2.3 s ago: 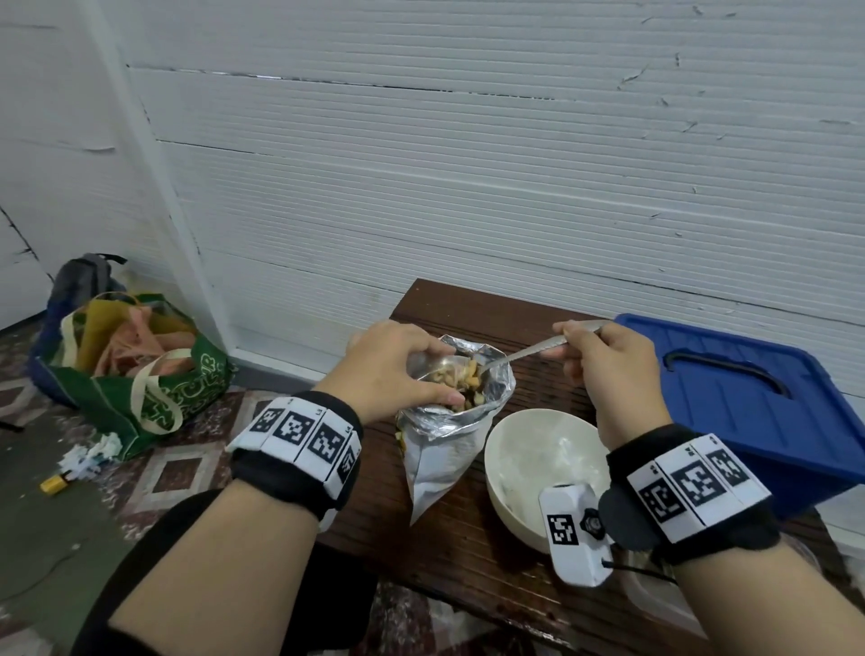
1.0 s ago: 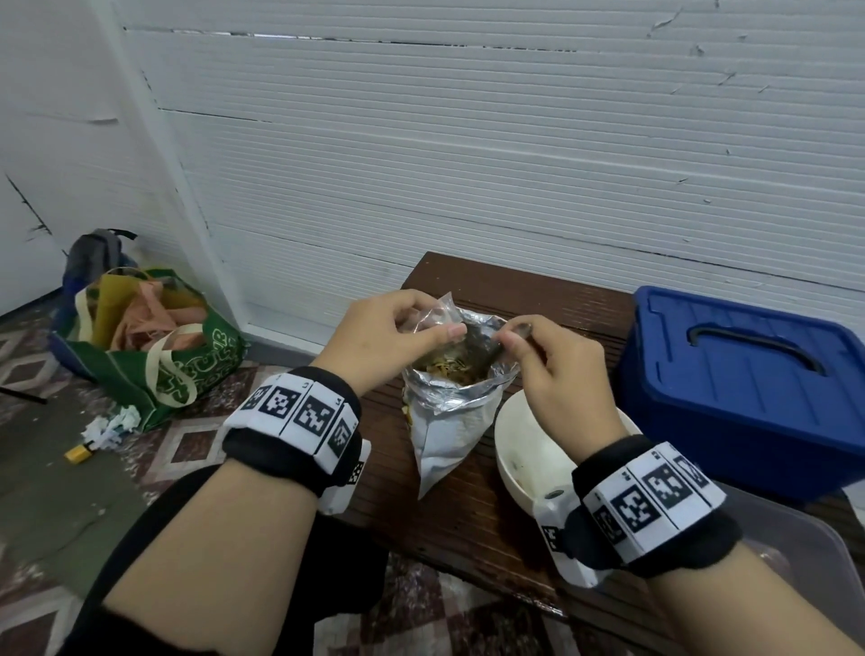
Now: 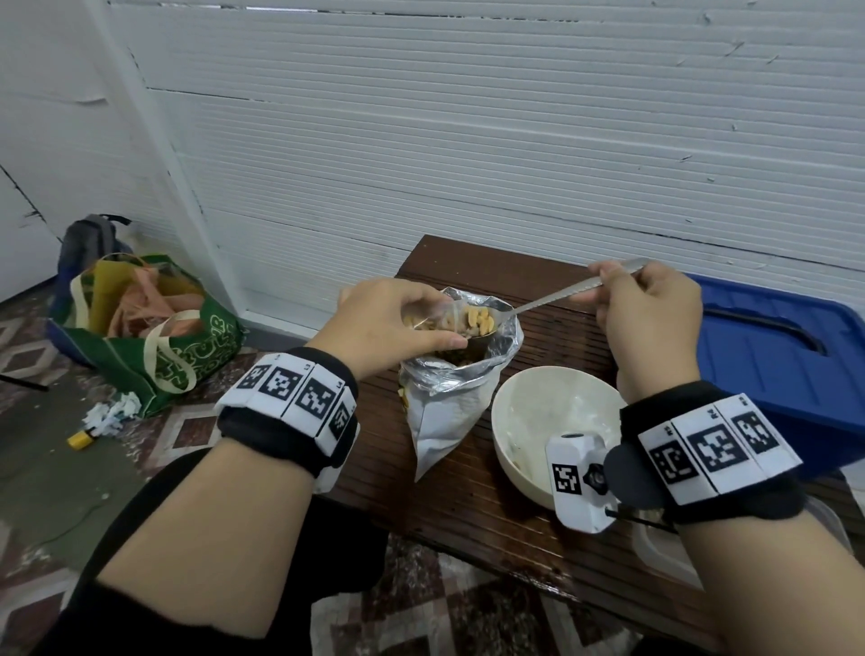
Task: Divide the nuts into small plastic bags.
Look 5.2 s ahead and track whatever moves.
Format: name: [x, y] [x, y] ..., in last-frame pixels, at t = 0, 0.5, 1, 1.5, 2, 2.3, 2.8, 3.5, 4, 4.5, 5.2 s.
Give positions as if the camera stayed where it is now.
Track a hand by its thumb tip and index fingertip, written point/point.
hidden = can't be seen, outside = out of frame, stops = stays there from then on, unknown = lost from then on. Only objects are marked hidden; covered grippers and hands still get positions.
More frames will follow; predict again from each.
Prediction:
metal spoon: [547, 299] [516, 286] [542, 281] [507, 328] [539, 316] [558, 289] [536, 292] [534, 288] [518, 287] [523, 274] [578, 245]
small clear plastic bag: [438, 323] [440, 317] [428, 292] [428, 294] [418, 298] [427, 311] [434, 316] [442, 317] [438, 314] [444, 312] [428, 280]
left hand: [481, 348]/[460, 312] [495, 335]/[469, 314] [456, 291]/[443, 293] [460, 294]/[446, 296] [457, 304]/[437, 296] [465, 318]/[442, 313] [475, 340]/[458, 310] [477, 340]/[469, 305] [486, 336]/[462, 309] [491, 338]/[462, 309] [462, 293]/[444, 280]
right hand: [606, 265]/[588, 272] [564, 257]/[547, 257] [592, 239]/[576, 246] [520, 304]/[509, 316] [604, 277]/[583, 277] [625, 248]/[608, 259] [590, 253]/[569, 259] [584, 255]/[565, 267] [559, 258]/[541, 270] [566, 231]/[547, 241] [647, 192]/[625, 199]

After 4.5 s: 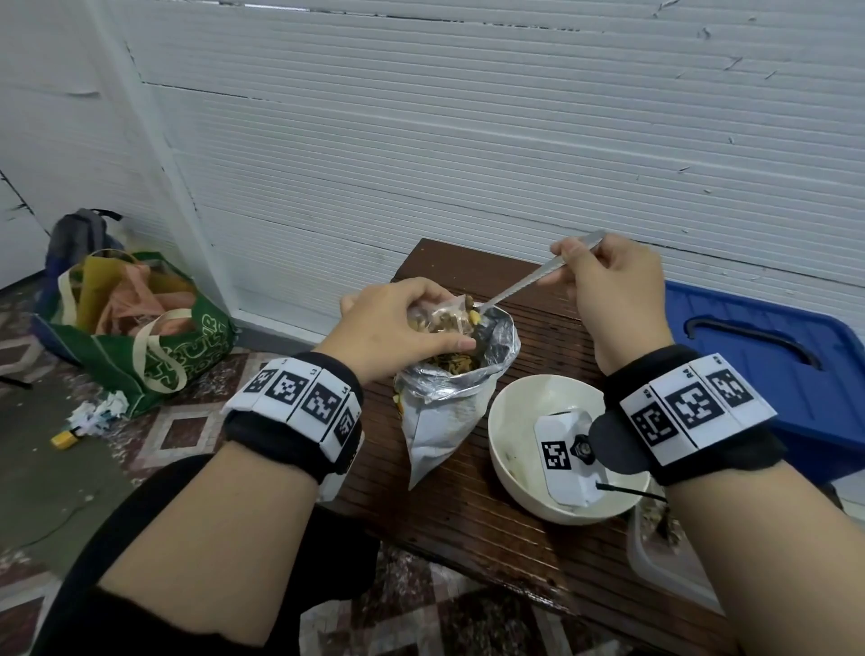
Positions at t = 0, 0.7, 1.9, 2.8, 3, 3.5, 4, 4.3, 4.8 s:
metal spoon: [523, 284] [579, 257] [519, 327] stops
small clear plastic bag: [445, 322] [428, 290] [577, 339] outside outside outside stops
small clear plastic bag: hidden hidden hidden hidden hidden hidden hidden [565, 429] [613, 430]
left hand: [491, 348]/[461, 317] [462, 303]/[444, 288] [552, 288]/[543, 262] [603, 415]/[598, 412] [582, 428]/[576, 421] [607, 477]/[581, 428] [575, 451]/[557, 394] [567, 452]/[551, 420] [622, 396]/[620, 402]
right hand: [567, 242]/[547, 251] [649, 207]/[628, 213] [589, 233]/[573, 282] [769, 417]/[777, 443] [755, 451]/[762, 472] [719, 478]/[743, 491] [698, 446]/[712, 448] [691, 443]/[705, 446] [645, 424]/[633, 415]

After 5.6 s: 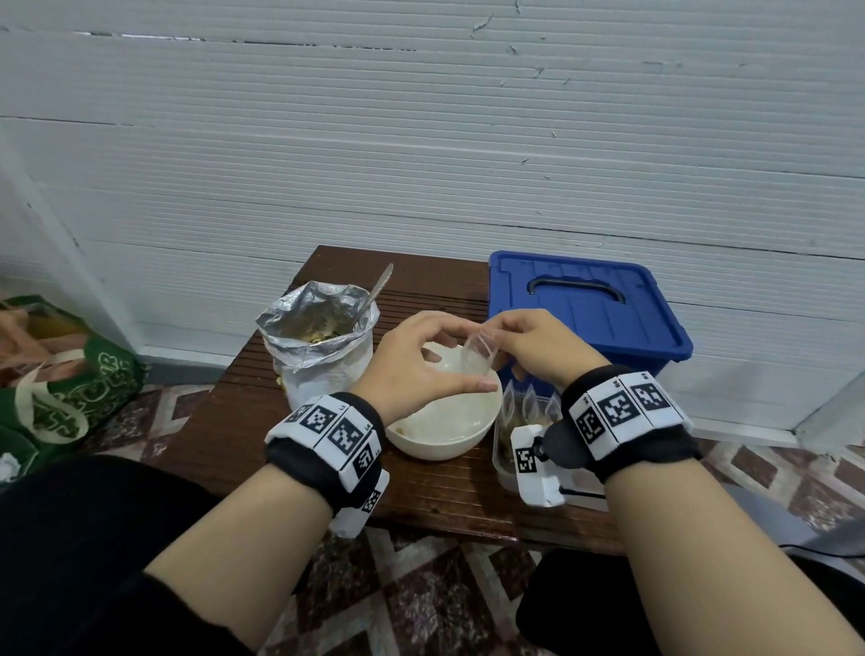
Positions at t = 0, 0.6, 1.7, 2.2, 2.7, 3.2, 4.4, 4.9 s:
metal spoon: [372, 296] [372, 296] [372, 296] [372, 296] [371, 297] [370, 298] [360, 309] [381, 324]
small clear plastic bag: [473, 357] [453, 357] [428, 342] [433, 341] [345, 271] [287, 284] [298, 298] [304, 301]
left hand: [496, 388]/[484, 332] [484, 384]/[471, 339] [460, 361]/[444, 315] [461, 363]/[446, 316] [377, 280]/[354, 242] [314, 288]/[295, 275] [329, 300]/[314, 288] [334, 305]/[319, 293]
right hand: [483, 327]/[473, 346] [454, 346]/[467, 363] [456, 312]/[451, 342] [457, 310]/[446, 337] [430, 270]/[427, 283] [356, 309]/[372, 305] [359, 301]/[356, 306] [406, 291]/[397, 312]

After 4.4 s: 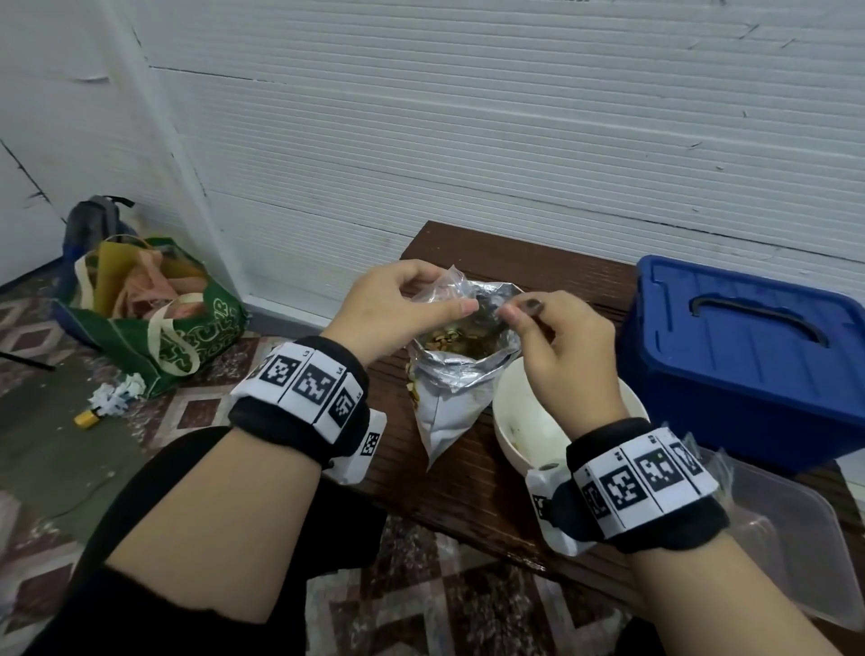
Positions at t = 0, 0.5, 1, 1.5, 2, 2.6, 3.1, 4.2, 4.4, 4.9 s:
metal spoon: [510, 319] [526, 338] [558, 300] [531, 277] [545, 235] [499, 306] [515, 318] [552, 264] [529, 257] [582, 239]
small clear plastic bag: [443, 298] [449, 301] [437, 297] [447, 309] [442, 283] [436, 281] [439, 279] [445, 301] [448, 303] [440, 280]
left hand: [479, 306]/[461, 287] [482, 311]/[465, 293] [467, 309]/[451, 282] [484, 333]/[472, 290] [472, 297]/[456, 288] [465, 285]/[452, 283] [466, 285]/[453, 285] [482, 322]/[468, 289] [486, 329]/[473, 288] [470, 290]/[452, 276]
right hand: [510, 310]/[504, 314] [563, 305]/[545, 326] [614, 274]/[592, 285] [573, 233]/[553, 251] [591, 201]/[571, 203] [500, 292]/[489, 292] [527, 291]/[514, 309] [600, 219]/[572, 231] [567, 213]/[546, 226] [636, 190]/[612, 204]

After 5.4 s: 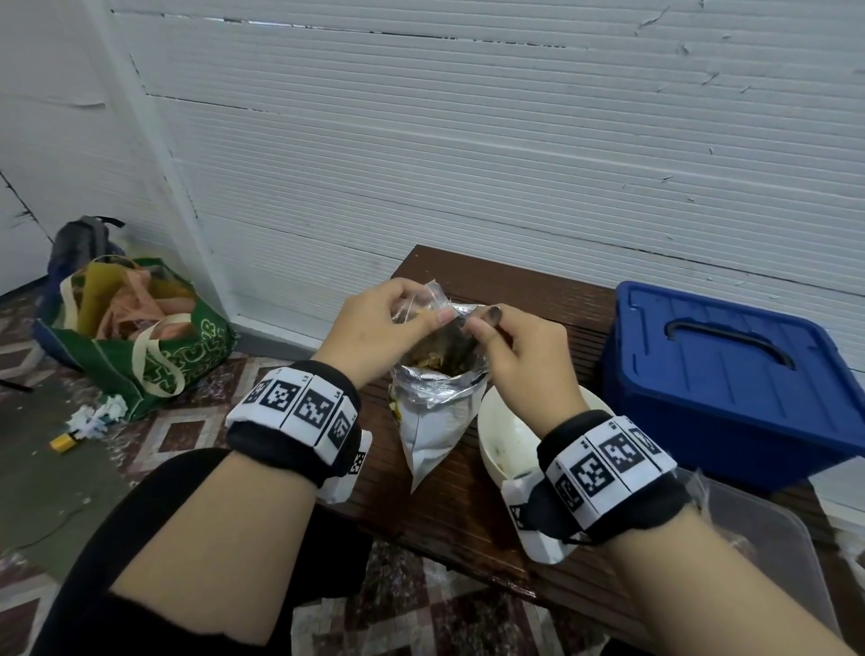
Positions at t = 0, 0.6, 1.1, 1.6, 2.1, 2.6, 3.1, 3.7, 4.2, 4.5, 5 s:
metal spoon: [474, 338] [516, 329] [551, 285] [517, 295] [508, 285] [549, 236] [496, 330] stops
small clear plastic bag: [423, 306] [422, 306] [427, 325] [434, 328] [436, 322] [425, 302] [437, 293] [461, 315] [557, 355] [619, 386] [759, 460]
left hand: [452, 313]/[436, 302] [453, 314]/[436, 302] [457, 341]/[446, 312] [465, 354]/[449, 310] [476, 344]/[456, 309] [463, 312]/[440, 293] [464, 295]/[453, 275] [484, 294]/[482, 264] [584, 336]/[580, 289] [622, 374]/[615, 315] [601, 415]/[597, 394]
right hand: [470, 322]/[472, 342] [563, 291]/[541, 305] [610, 243]/[582, 254] [556, 255]/[531, 271] [539, 246]/[521, 260] [603, 196]/[579, 202] [511, 295]/[506, 311] [559, 271]/[552, 294] [589, 285]/[581, 316] [640, 321]/[638, 349] [784, 402]/[779, 427]

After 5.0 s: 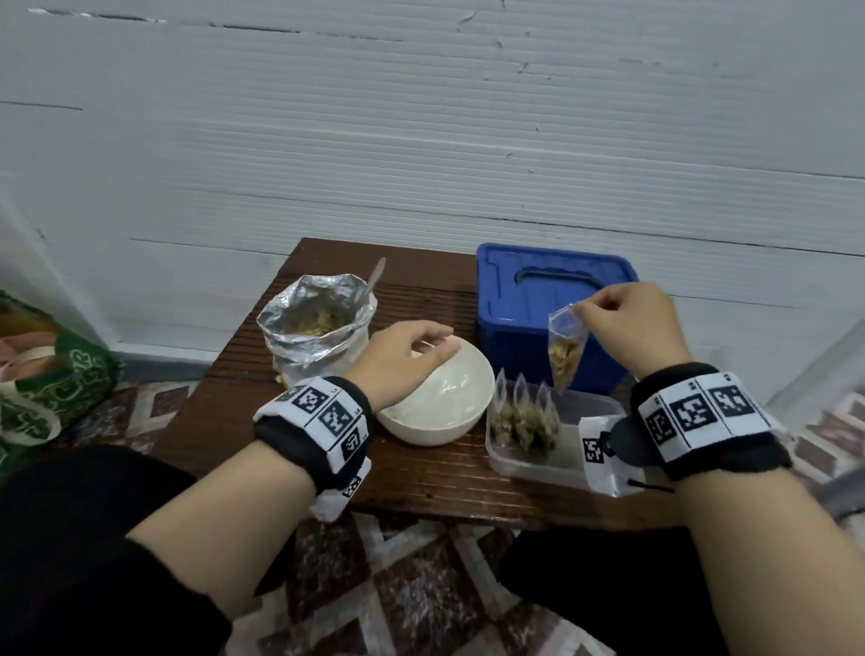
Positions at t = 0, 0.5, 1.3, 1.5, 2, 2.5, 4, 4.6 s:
small clear plastic bag: [565, 352] [567, 418] [569, 385] [569, 385] hidden hidden hidden hidden
small clear plastic bag: hidden hidden [442, 381] [442, 376] [449, 351] [454, 345] [434, 341] [441, 342]
left hand: [455, 344]/[454, 331] [434, 381]/[432, 363] [442, 398]/[443, 388] [440, 358]/[444, 362] [451, 349]/[447, 327] [461, 361]/[454, 317] [456, 368]/[447, 311] [465, 373]/[453, 316]
right hand: [581, 307]/[583, 328] [585, 389]/[589, 393] [465, 365]/[457, 364] [452, 373]/[445, 357] [467, 340]/[463, 339] [462, 332]/[457, 337] [440, 331]/[443, 342] [456, 334]/[470, 323]

